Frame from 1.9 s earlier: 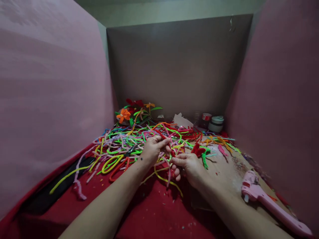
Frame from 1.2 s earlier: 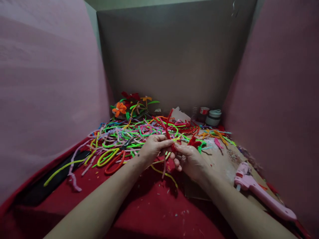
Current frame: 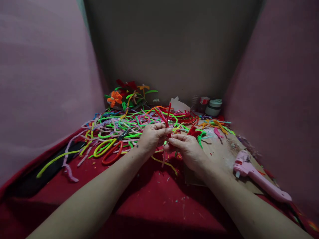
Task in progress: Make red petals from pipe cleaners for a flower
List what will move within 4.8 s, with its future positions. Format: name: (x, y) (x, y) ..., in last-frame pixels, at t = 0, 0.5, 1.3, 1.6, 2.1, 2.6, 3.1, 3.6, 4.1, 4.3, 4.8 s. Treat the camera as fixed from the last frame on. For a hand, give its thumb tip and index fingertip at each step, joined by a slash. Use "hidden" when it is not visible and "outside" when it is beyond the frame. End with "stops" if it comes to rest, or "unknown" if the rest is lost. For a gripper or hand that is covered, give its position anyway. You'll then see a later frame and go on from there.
red pipe cleaner: (167, 129) (168, 130) (174, 132) (174, 134) (173, 136) (174, 136) (171, 134) (172, 138) stops
left hand: (175, 129)/(164, 134) (175, 130)/(166, 135) (174, 134)/(174, 138) (173, 138)/(170, 141) (175, 135)/(173, 135) (175, 137)/(168, 142) (171, 132)/(166, 138) (171, 137)/(165, 142) (172, 135)/(171, 137) (172, 137)/(170, 140) (176, 136)/(171, 136)
right hand: (169, 139)/(168, 141) (171, 139)/(170, 143) (177, 140)/(176, 143) (175, 144)/(176, 147) (177, 137)/(175, 144) (174, 142)/(174, 151) (171, 139)/(171, 147) (174, 137)/(173, 141) (171, 143)/(173, 147) (172, 142)/(174, 147) (171, 142)/(168, 147)

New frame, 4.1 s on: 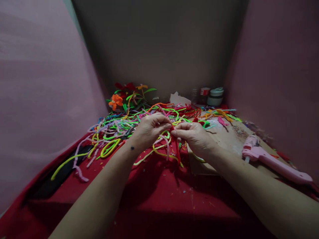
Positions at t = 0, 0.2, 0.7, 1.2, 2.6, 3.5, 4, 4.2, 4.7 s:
red pipe cleaner: (172, 129) (172, 130) (171, 130) (174, 136) (179, 126) (176, 128) (175, 129) (175, 128) (178, 127)
left hand: (172, 126)/(171, 129) (172, 128)/(171, 131) (176, 126)/(172, 127) (176, 126)/(174, 129) (177, 133)/(173, 135) (173, 132)/(174, 137) (172, 134)/(173, 138) (173, 136)/(175, 138) (178, 132)/(175, 132)
right hand: (172, 133)/(174, 137) (172, 133)/(175, 138) (171, 133)/(169, 138) (172, 138)/(175, 139) (181, 127)/(183, 127) (176, 133)/(178, 136) (177, 134)/(178, 138) (176, 133)/(174, 134) (177, 130)/(178, 130)

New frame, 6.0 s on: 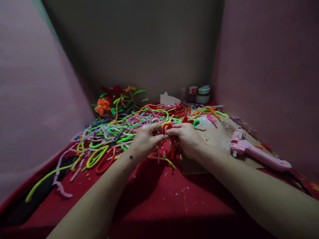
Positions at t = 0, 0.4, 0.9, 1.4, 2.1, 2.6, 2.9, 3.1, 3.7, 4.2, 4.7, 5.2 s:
red pipe cleaner: (167, 128) (169, 129) (170, 128) (168, 128) (164, 126) (163, 122) (163, 122) (163, 123) (166, 124) (169, 130) stops
left hand: (170, 136)/(164, 137) (168, 131)/(164, 134) (171, 135)/(169, 133) (167, 132)/(164, 137) (160, 129)/(161, 131) (162, 130)/(161, 131) (163, 130)/(163, 130) (163, 131)/(163, 122) (167, 131)/(169, 127) (165, 133)/(165, 132) (158, 130)/(161, 130) (169, 135)/(168, 140)
right hand: (166, 133)/(168, 133) (165, 133)/(170, 133) (168, 128)/(172, 128) (166, 130)/(167, 129) (162, 136)/(165, 138) (169, 120)/(172, 123) (168, 124)/(169, 127) (166, 123)/(169, 127) (166, 127)/(167, 128) (168, 119)/(170, 126) (170, 118)/(173, 125) (169, 122)/(173, 126)

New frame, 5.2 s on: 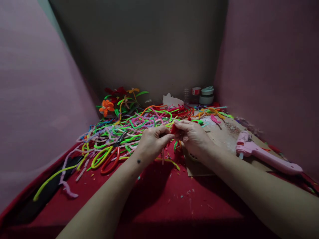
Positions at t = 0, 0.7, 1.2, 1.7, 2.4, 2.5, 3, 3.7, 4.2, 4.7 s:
red pipe cleaner: (174, 131) (169, 127) (164, 136) (164, 136) (165, 136) (164, 136) (164, 136) (173, 125) (171, 125) (171, 129)
left hand: (174, 136)/(172, 141) (165, 124)/(164, 123) (167, 129)/(166, 132) (165, 129)/(165, 133) (164, 129)/(163, 133) (164, 129)/(163, 134) (166, 130)/(162, 136) (163, 123)/(161, 127) (172, 129)/(171, 134) (169, 134)/(173, 132)
right hand: (174, 123)/(177, 126) (165, 129)/(169, 135) (162, 138)/(168, 146) (164, 140)/(169, 145) (164, 140)/(170, 146) (164, 140)/(169, 146) (164, 140)/(169, 146) (172, 127)/(174, 130) (171, 129)/(170, 132) (174, 131)/(173, 131)

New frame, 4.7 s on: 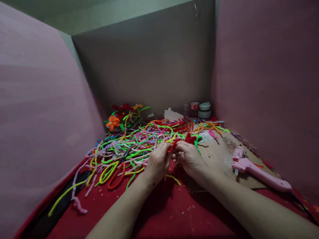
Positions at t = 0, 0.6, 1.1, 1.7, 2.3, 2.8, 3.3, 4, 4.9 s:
left hand: (171, 151)/(174, 149) (171, 152)/(175, 151) (171, 152)/(173, 154) (171, 148)/(170, 151) (170, 146)/(169, 143) (170, 149)/(171, 151) (175, 151)/(172, 153) (173, 148)/(171, 146) (169, 146)/(170, 146)
right hand: (175, 148)/(175, 148) (173, 148)/(175, 148) (173, 151)/(174, 153) (171, 147)/(172, 150) (169, 148)/(170, 153) (167, 156)/(172, 161) (171, 147)/(173, 147) (172, 148)/(173, 151) (172, 146)/(172, 147)

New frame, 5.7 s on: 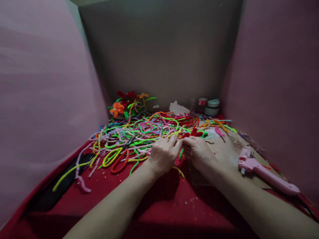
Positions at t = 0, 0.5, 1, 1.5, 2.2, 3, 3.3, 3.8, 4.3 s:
red pipe cleaner: (183, 138) (181, 138) (179, 137) (181, 137) (185, 135) (196, 134) (194, 129) (197, 133) (194, 138)
left hand: (180, 145)/(179, 143) (179, 141)/(180, 146) (177, 140)/(177, 147) (177, 142)/(177, 147) (179, 140)/(174, 145) (195, 139)/(190, 141) (193, 134)/(188, 136) (194, 135)/(189, 139) (180, 123)/(179, 127)
right hand: (180, 140)/(186, 145) (177, 137)/(179, 141) (182, 134)/(184, 138) (184, 132)/(183, 137) (191, 128)/(186, 131) (161, 172)/(163, 173) (160, 170)/(162, 172) (164, 169)/(164, 172) (165, 170)/(163, 175)

